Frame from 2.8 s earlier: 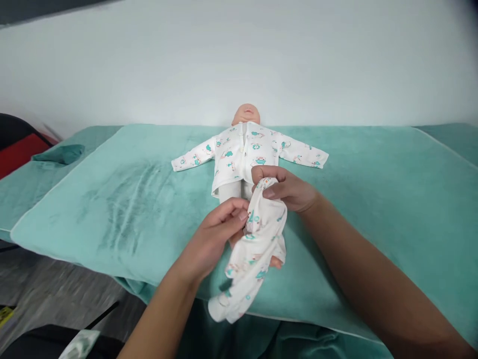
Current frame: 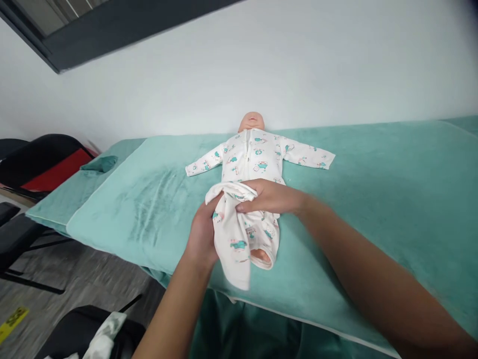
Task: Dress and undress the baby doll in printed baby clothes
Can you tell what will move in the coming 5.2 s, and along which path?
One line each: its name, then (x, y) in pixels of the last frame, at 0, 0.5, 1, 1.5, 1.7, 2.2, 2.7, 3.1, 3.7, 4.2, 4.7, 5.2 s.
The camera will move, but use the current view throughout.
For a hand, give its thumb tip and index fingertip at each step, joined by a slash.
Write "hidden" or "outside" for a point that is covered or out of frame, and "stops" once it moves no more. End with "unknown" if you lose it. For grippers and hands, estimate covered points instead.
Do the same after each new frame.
printed white baby pants: (243, 229) (248, 259) (246, 244) (240, 242) (241, 246) (238, 242) (238, 223) (242, 223) (243, 223) stops
printed white baby shirt: (252, 157) (252, 157) (252, 157) (252, 157) (252, 157) (252, 157) (252, 157) (252, 157) (252, 155) (286, 163) (287, 146) (287, 146)
left hand: (233, 192)/(239, 191) (226, 259)/(218, 249) (229, 241)/(226, 231) (221, 227)/(218, 220) (229, 254)/(220, 226) (221, 230)/(213, 226) (223, 198)/(221, 194) (216, 198)/(214, 189) (229, 174)/(229, 177) (204, 185)/(203, 188) (224, 200)/(218, 196) (226, 208)/(227, 207)
right hand: (237, 212)/(225, 202) (238, 235)/(243, 225) (238, 226)/(242, 219) (241, 232)/(237, 220) (243, 232)/(244, 222) (235, 221)/(242, 215) (245, 197)/(240, 198) (243, 185)/(245, 182) (266, 162)/(263, 165) (321, 163)/(318, 165) (267, 216)/(265, 204) (273, 203)/(274, 195)

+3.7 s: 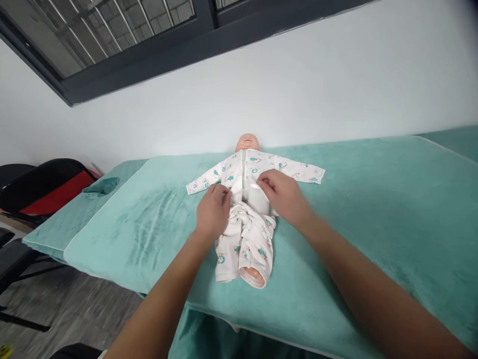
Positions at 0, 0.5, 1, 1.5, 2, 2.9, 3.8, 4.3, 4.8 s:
printed white baby pants: (245, 242) (245, 242) (245, 242) (246, 243) (245, 239) (248, 230) (244, 225) (244, 225) (247, 229)
printed white baby shirt: (249, 175) (281, 181) (279, 167) stops
baby doll: (247, 189) (247, 189) (247, 189) (247, 189) (247, 189) (247, 189) (239, 172) stops
left hand: (229, 193)/(229, 195) (206, 204)/(205, 206) (225, 219)/(219, 215) (227, 227)/(228, 225) (227, 212)/(220, 216) (229, 192)/(226, 196) unknown
right hand: (263, 181)/(260, 184) (314, 179)/(312, 180) (267, 234)/(265, 221) (272, 220)/(272, 213) (265, 206)/(261, 178) (266, 191)/(274, 199) (270, 190)/(274, 196) (270, 195)/(271, 192) (276, 196)/(272, 190)

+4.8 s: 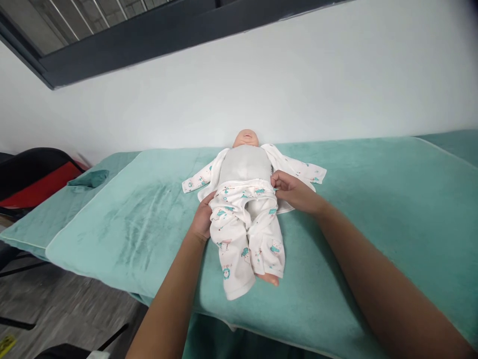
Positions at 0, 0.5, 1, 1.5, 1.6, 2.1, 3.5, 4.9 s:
printed white baby pants: (246, 229) (251, 230) (253, 229) (257, 228) (257, 226) (254, 228) (252, 224) (252, 231)
baby doll: (246, 174) (248, 175) (242, 173) (239, 172) (238, 171) (236, 170) (237, 170) (241, 173)
left hand: (230, 202)/(228, 196) (229, 201)/(225, 196) (223, 188)/(222, 182) (221, 183)/(223, 179) (221, 183)/(222, 179) (222, 184)/(227, 174) (228, 187)/(227, 183) unknown
right hand: (278, 196)/(274, 190) (279, 189)/(271, 172) (277, 178)/(272, 171) (274, 165)/(271, 164) (270, 162)/(268, 161) (260, 162)/(258, 161) (267, 179)/(271, 179) (266, 177)/(267, 170)

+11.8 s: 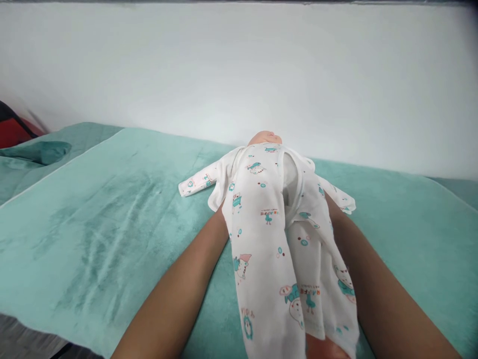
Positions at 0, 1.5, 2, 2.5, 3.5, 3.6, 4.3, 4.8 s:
printed white baby pants: hidden (276, 239) (273, 235) (269, 230) (279, 288) (281, 290) (281, 259) (290, 300)
baby doll: hidden (269, 177) (269, 180) (269, 183) (270, 212) stops

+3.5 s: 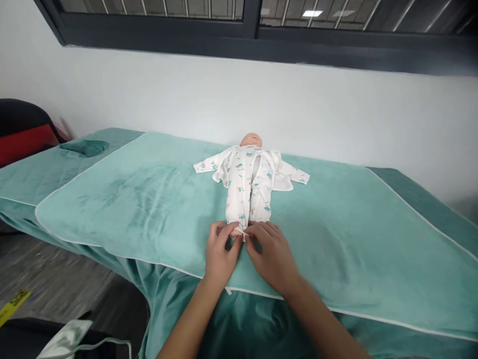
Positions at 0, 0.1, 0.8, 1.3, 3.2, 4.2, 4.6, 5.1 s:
printed white baby pants: (249, 189) (250, 190) (253, 185) (254, 193) (250, 204) stops
printed white baby shirt: (277, 170) (277, 170) (277, 170) (277, 170) (278, 179) (246, 165) (250, 173) (251, 172)
left hand: (236, 235)/(239, 225) (233, 235)/(236, 226) (261, 235)/(267, 219) (259, 237)/(263, 237) unknown
right hand: (248, 237)/(244, 240) (246, 242)/(240, 243) (268, 228)/(263, 227) (277, 241)/(269, 235) (290, 188)/(295, 187) (252, 152)/(258, 159) (257, 150)/(258, 155) (256, 146)/(256, 148)

